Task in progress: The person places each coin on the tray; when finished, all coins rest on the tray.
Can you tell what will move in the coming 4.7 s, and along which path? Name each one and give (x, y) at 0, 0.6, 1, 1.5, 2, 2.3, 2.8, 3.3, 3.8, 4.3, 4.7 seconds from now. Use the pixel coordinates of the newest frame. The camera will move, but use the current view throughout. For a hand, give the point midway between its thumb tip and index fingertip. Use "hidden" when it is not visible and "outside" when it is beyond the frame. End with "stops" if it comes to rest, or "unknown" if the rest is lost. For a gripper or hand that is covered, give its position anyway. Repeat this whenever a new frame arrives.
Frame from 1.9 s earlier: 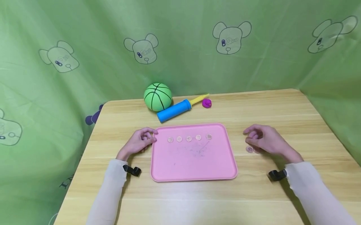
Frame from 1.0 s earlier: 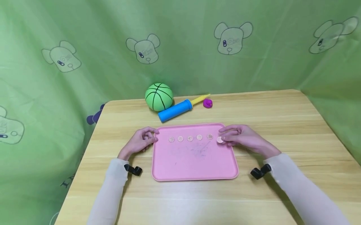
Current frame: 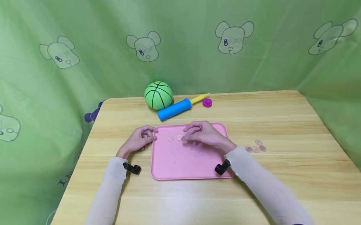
small round coin: (184, 139) (172, 146) (171, 148) stops
right hand: (193, 134) (180, 142) (179, 143) (181, 140) (195, 138) (209, 134) (233, 130) (252, 131) (263, 136) (263, 139) (260, 137)

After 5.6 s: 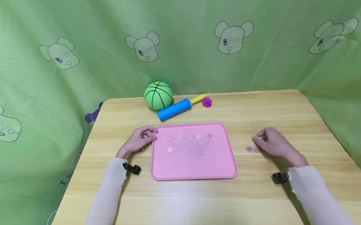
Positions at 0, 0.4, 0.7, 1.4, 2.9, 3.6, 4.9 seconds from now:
small round coin: (255, 139) (255, 138) (253, 136) (241, 134) (198, 138) (183, 146) (180, 149)
right hand: (262, 138) (262, 139) (259, 135) (248, 131) (205, 137) (190, 144) (194, 139)

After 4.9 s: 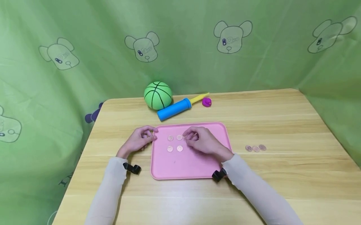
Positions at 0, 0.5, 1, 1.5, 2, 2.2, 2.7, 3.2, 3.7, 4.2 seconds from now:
small round coin: (249, 148) (249, 148) (249, 148) (249, 148) (249, 148) (249, 148) (249, 149) (249, 148) (248, 150) (241, 143)
right hand: (194, 139) (210, 133) (226, 133) (241, 132) (250, 142) (252, 146) (253, 146) (253, 146) (250, 147) (246, 140)

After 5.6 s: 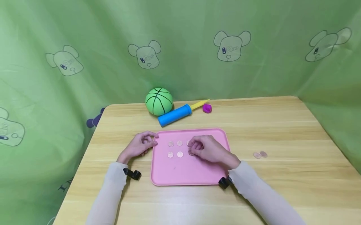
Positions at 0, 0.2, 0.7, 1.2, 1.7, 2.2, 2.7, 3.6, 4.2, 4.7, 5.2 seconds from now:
small round coin: (257, 155) (257, 155) (257, 155) (257, 155) (257, 155) (257, 155) (257, 155) (258, 154) (258, 150) (243, 146) (226, 146)
right hand: (199, 149) (198, 149) (199, 148) (211, 147) (228, 145) (248, 144) (261, 151) (261, 151) (260, 152) (250, 146) (233, 144)

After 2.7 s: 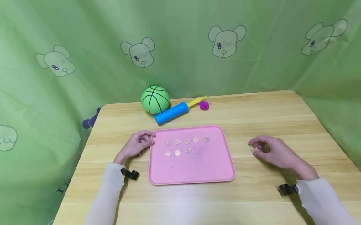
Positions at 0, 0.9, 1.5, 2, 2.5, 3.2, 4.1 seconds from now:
small round coin: (254, 151) (255, 150) (256, 146) (241, 143) (223, 143) (208, 144) (199, 148)
right hand: (258, 147) (259, 147) (258, 148) (247, 142) (230, 141) (215, 143) (207, 145)

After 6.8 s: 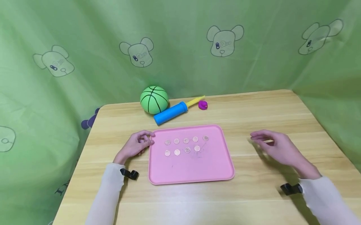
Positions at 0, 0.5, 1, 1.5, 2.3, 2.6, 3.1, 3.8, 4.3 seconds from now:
small round coin: (261, 149) (261, 149) (262, 148) (262, 149) (261, 149) (260, 146) (245, 144) (225, 142) (213, 145)
right hand: (261, 138) (266, 145) (266, 145) (265, 145) (263, 146) (262, 146) (250, 143) (232, 139) (220, 141)

